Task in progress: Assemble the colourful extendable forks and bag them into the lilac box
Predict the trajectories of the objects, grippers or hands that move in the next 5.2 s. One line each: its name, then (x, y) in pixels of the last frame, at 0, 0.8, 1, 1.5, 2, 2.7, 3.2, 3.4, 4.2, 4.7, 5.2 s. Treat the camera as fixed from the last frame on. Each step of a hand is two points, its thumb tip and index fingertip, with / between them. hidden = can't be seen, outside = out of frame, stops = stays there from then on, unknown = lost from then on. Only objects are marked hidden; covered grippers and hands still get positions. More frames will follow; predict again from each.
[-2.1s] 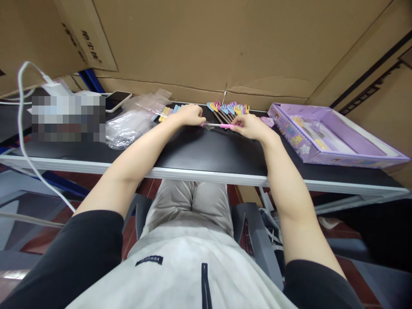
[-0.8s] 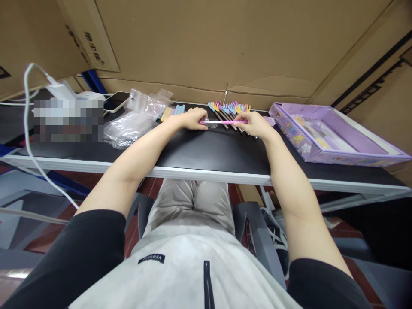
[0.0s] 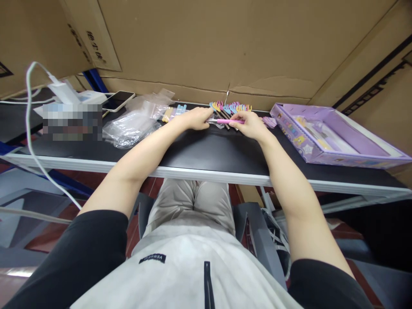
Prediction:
pink extendable fork: (212, 121) (206, 117) (203, 115) (202, 117) (200, 117) (207, 120) (203, 122) (204, 122) (203, 122) (203, 123) (198, 124)
clear plastic sleeve bag: (176, 111) (175, 107) (177, 104) (189, 111) (191, 113) (207, 121) (203, 124) (205, 123) (203, 123) (203, 123) (198, 124)
left hand: (205, 126)/(210, 120) (205, 121)/(210, 118) (205, 119)/(210, 117) (210, 122)/(215, 122) (212, 126)/(217, 126) (211, 129)/(217, 133) (198, 129)/(214, 125) (194, 120)/(203, 117) (190, 126)/(206, 121) (192, 126)/(205, 123) (194, 124)/(200, 125)
right hand: (226, 124)/(229, 124) (223, 125)/(230, 125) (220, 127)/(228, 127) (214, 126)/(225, 130) (219, 126)/(221, 133) (221, 127)/(232, 133) (224, 129)/(227, 134) (225, 130)/(224, 135) (221, 136)/(207, 131) (221, 136)/(209, 133) (220, 135)/(210, 134)

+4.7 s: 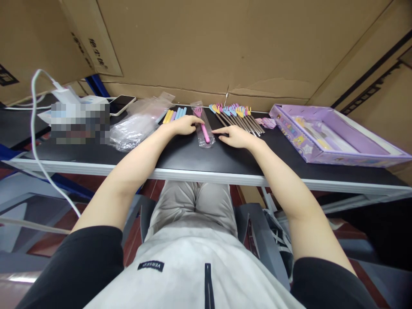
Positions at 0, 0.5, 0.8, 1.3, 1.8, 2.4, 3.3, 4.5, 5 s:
pink extendable fork: (203, 125) (198, 126) (198, 126) (196, 127) (192, 127) (188, 127) stops
clear plastic sleeve bag: (203, 125) (198, 126) (198, 126) (196, 127) (193, 126) stops
small pink-lilac label card: hidden hidden hidden hidden hidden hidden hidden (267, 123) (267, 112)
left hand: (192, 128)/(205, 125) (195, 127)/(200, 128) (195, 126)/(199, 128) (193, 128)/(196, 128) (188, 128)/(193, 128) (185, 127)/(187, 127) (193, 126)/(187, 125) (188, 128)/(186, 126) (185, 128)/(191, 126)
right hand: (221, 138)/(209, 135) (220, 137)/(210, 136) (220, 136)/(210, 136) (220, 137)/(210, 135) (220, 136)/(210, 135) (220, 137)/(210, 135) (259, 96)/(254, 90) (266, 125)/(268, 123) (268, 109)/(271, 111)

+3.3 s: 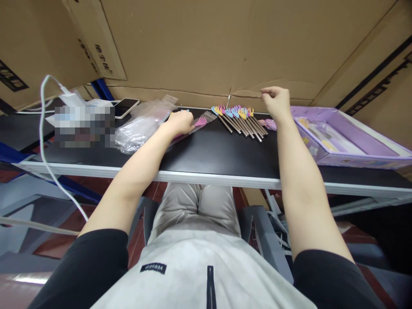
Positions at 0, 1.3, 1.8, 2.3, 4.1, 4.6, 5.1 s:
clear plastic sleeve bag: (192, 128) (193, 128) (193, 128) (190, 129) (186, 134) stops
small pink-lilac label card: hidden (269, 124) (270, 114) (263, 111) (230, 111) (223, 110) (225, 112)
left hand: (195, 128)/(189, 127) (191, 130)/(188, 129) (188, 130)/(194, 128) (184, 130)/(192, 129) (218, 123)/(219, 120) (221, 113)/(220, 115) unknown
right hand: (262, 98)/(256, 92) (268, 127)/(271, 125) (271, 111)/(274, 113) (259, 103)/(265, 108) (223, 108)/(232, 110) (221, 109)/(230, 111) (224, 112)/(232, 113)

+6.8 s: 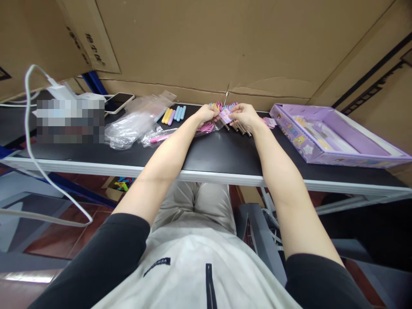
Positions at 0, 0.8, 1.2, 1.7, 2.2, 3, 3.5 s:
left hand: (218, 113)/(219, 116) (225, 127)/(224, 116) (219, 131)/(222, 119) (219, 120)/(221, 119) (219, 112)/(219, 116) stops

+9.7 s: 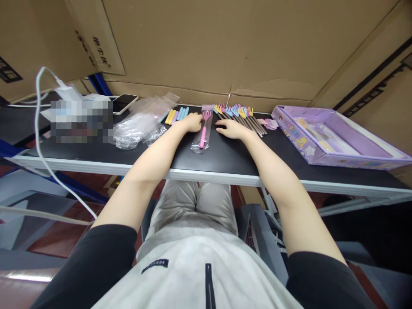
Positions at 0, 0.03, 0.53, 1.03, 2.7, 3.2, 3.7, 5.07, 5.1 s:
pink extendable fork: (204, 130) (204, 130) (212, 131) (214, 129) (336, 138) stops
clear plastic sleeve bag: (203, 130) (203, 130) (211, 131) (214, 128) (334, 136) stops
small pink-lilac label card: (207, 109) (207, 109) (206, 109) (201, 108) (326, 118) stops
blue fork handle: (186, 113) (186, 113) (186, 113) (186, 113) (186, 113) (186, 113) hidden (194, 114) (194, 114)
left hand: (199, 124)/(203, 121) (200, 124)/(203, 121) (207, 127)/(205, 123) (201, 122)/(202, 122) (204, 124)/(204, 125) (204, 125)/(204, 124) (198, 122)/(197, 117) (193, 120)/(188, 115) (193, 120)/(188, 115)
right hand: (217, 129)/(212, 124) (217, 129)/(212, 124) (207, 131)/(213, 127) (216, 129)/(213, 126) (328, 118)/(331, 132) (311, 105)/(314, 102) (234, 113)/(231, 112) (227, 123)/(227, 121) (227, 123)/(227, 121)

